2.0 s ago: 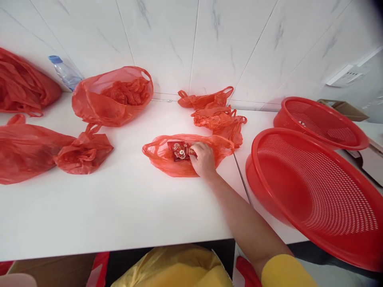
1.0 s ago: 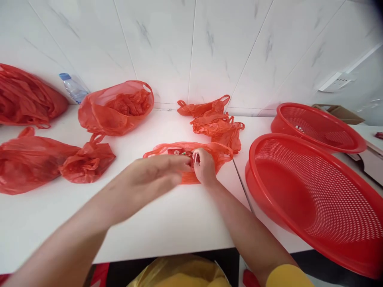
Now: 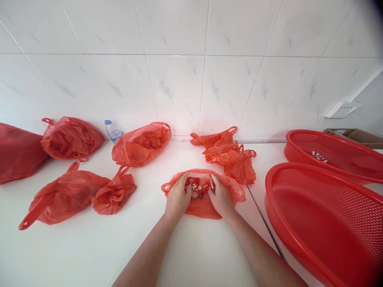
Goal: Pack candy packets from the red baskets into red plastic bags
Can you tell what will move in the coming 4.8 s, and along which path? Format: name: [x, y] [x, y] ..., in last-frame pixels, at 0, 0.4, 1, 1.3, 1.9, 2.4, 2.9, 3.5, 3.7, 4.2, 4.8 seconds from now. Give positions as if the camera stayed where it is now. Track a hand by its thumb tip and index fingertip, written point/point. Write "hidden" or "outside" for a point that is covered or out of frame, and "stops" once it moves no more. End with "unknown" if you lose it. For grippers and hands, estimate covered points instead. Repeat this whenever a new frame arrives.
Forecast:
bunch of red candy packets: [197, 188] [199, 187] [198, 187] [199, 188] [197, 187] [199, 188] [199, 187] [201, 191] [200, 188] [205, 189] [200, 186]
left hand: [187, 186]/[190, 173] [196, 189]/[194, 176] [191, 193]/[196, 184] [194, 196]/[200, 185] [183, 185]/[183, 171] [188, 194]/[194, 181] [182, 186]/[189, 177] [180, 186]/[190, 178] [180, 189]/[191, 179] [200, 194]/[201, 180] [194, 192]/[192, 176]
right hand: [212, 189]/[208, 174] [207, 191]/[202, 181] [211, 182]/[211, 183] [207, 186]/[204, 183] [212, 181]/[214, 185] [212, 188]/[208, 175] [200, 194]/[193, 188] [203, 195]/[196, 192] [209, 188]/[206, 190] [210, 186]/[208, 189] [218, 187]/[214, 178]

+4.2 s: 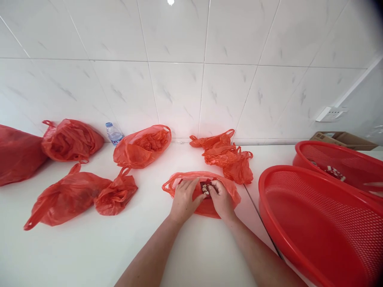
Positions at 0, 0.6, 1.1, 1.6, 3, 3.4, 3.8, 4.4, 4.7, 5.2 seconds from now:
bunch of red candy packets: [205, 189] [200, 186] [204, 186] [197, 188] [201, 193] [200, 194] [198, 188] [198, 188] [201, 188] hidden
left hand: [200, 194]/[201, 180] [195, 192]/[192, 177] [197, 193]/[196, 180] [185, 185]/[186, 178] [182, 193]/[189, 175] [175, 194]/[182, 181] [167, 192]/[175, 193] [172, 181]/[163, 170] [178, 184]/[174, 175] [159, 179]/[170, 173]
right hand: [209, 186]/[208, 189] [217, 188]/[213, 178] [220, 182]/[220, 171] [210, 187]/[205, 181] [212, 183]/[208, 176] [212, 204]/[213, 202] [221, 201]/[215, 203] [232, 178]/[237, 171] [235, 187]/[238, 191] [249, 179]/[243, 162]

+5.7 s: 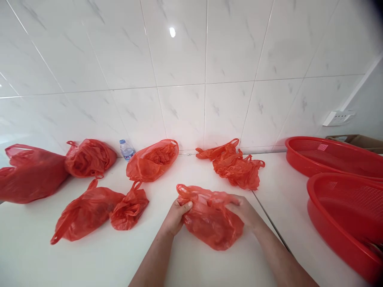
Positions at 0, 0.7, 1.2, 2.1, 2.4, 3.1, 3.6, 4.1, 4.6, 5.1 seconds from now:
red plastic bag with candy packets: [211, 218] [215, 220] [215, 234] [220, 233] [218, 232] [216, 235] [221, 231] [220, 210] [222, 203] [212, 217]
left hand: [193, 203]/[194, 195] [200, 207]/[205, 199] [198, 200]/[200, 209] [215, 219]/[214, 202] [207, 208]/[206, 218] [202, 205]/[201, 214] [208, 215]/[210, 218] [195, 203]/[196, 206] [190, 198]/[190, 198] [210, 221]/[210, 200]
right hand: [225, 205]/[220, 191] [230, 193]/[234, 201] [220, 205]/[209, 198] [223, 195]/[217, 201] [225, 195]/[212, 198] [215, 216]/[208, 197] [223, 209]/[215, 199] [239, 192]/[237, 187] [242, 190]/[239, 186] [218, 199]/[215, 190]

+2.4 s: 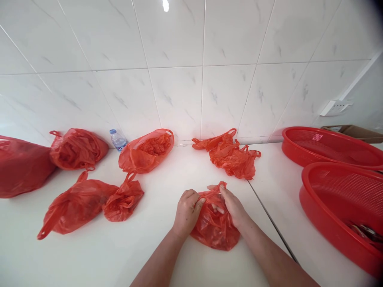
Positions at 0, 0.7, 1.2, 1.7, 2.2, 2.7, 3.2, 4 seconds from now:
red plastic bag with candy packets: [214, 222] [212, 224] [217, 220] [217, 200] [218, 193] [208, 207] [169, 211] hidden
small tied red plastic bag: [123, 201] [123, 201] [123, 201] [123, 201] [123, 201] [123, 201] [123, 201] [135, 231]
left hand: [203, 199]/[202, 208] [199, 196]/[197, 205] [204, 205]/[206, 208] [191, 193]/[192, 196] [186, 189]/[186, 189] [206, 211]/[206, 191] [159, 209]/[161, 200] [129, 224]/[129, 224]
right hand: [221, 185]/[208, 189] [211, 206]/[205, 187] [219, 199]/[211, 189] [235, 182]/[234, 177] [238, 180]/[235, 176] [214, 189]/[211, 181] [214, 188]/[211, 185] [213, 190]/[210, 187]

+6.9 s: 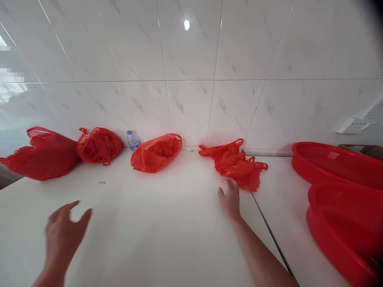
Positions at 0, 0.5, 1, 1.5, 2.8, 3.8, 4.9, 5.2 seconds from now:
empty red plastic bag: [233, 166] [230, 169] [207, 168] [208, 166] [183, 176] [201, 196] [203, 190] [204, 189]
flat empty red plastic bag: [248, 175] [235, 185] [212, 188] [218, 179] [252, 190] [256, 188] stops
left hand: [103, 203]/[98, 195] [199, 195]/[193, 181] [198, 190]/[192, 176] [201, 182]/[205, 179] [177, 186]/[173, 187] [186, 193]/[183, 194] [181, 195]/[185, 191] [176, 184]/[174, 184]
right hand: [221, 187]/[221, 180] [217, 195]/[216, 186] [203, 204]/[198, 207] [212, 192]/[208, 191] [217, 182]/[220, 172] [199, 197]/[195, 194] [212, 190]/[208, 184] [209, 191]/[208, 182]

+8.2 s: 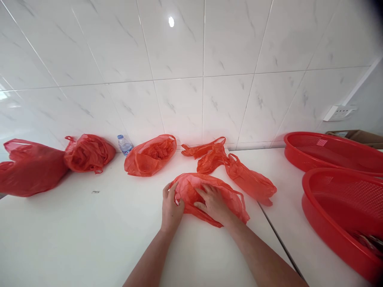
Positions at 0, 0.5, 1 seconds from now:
empty red plastic bag: [205, 198] [206, 204] [207, 206]
left hand: [178, 199]/[178, 182] [198, 216]/[197, 197] [196, 210]/[194, 194]
right hand: [195, 203]/[194, 190] [214, 182]/[211, 188] [230, 174]/[221, 173]

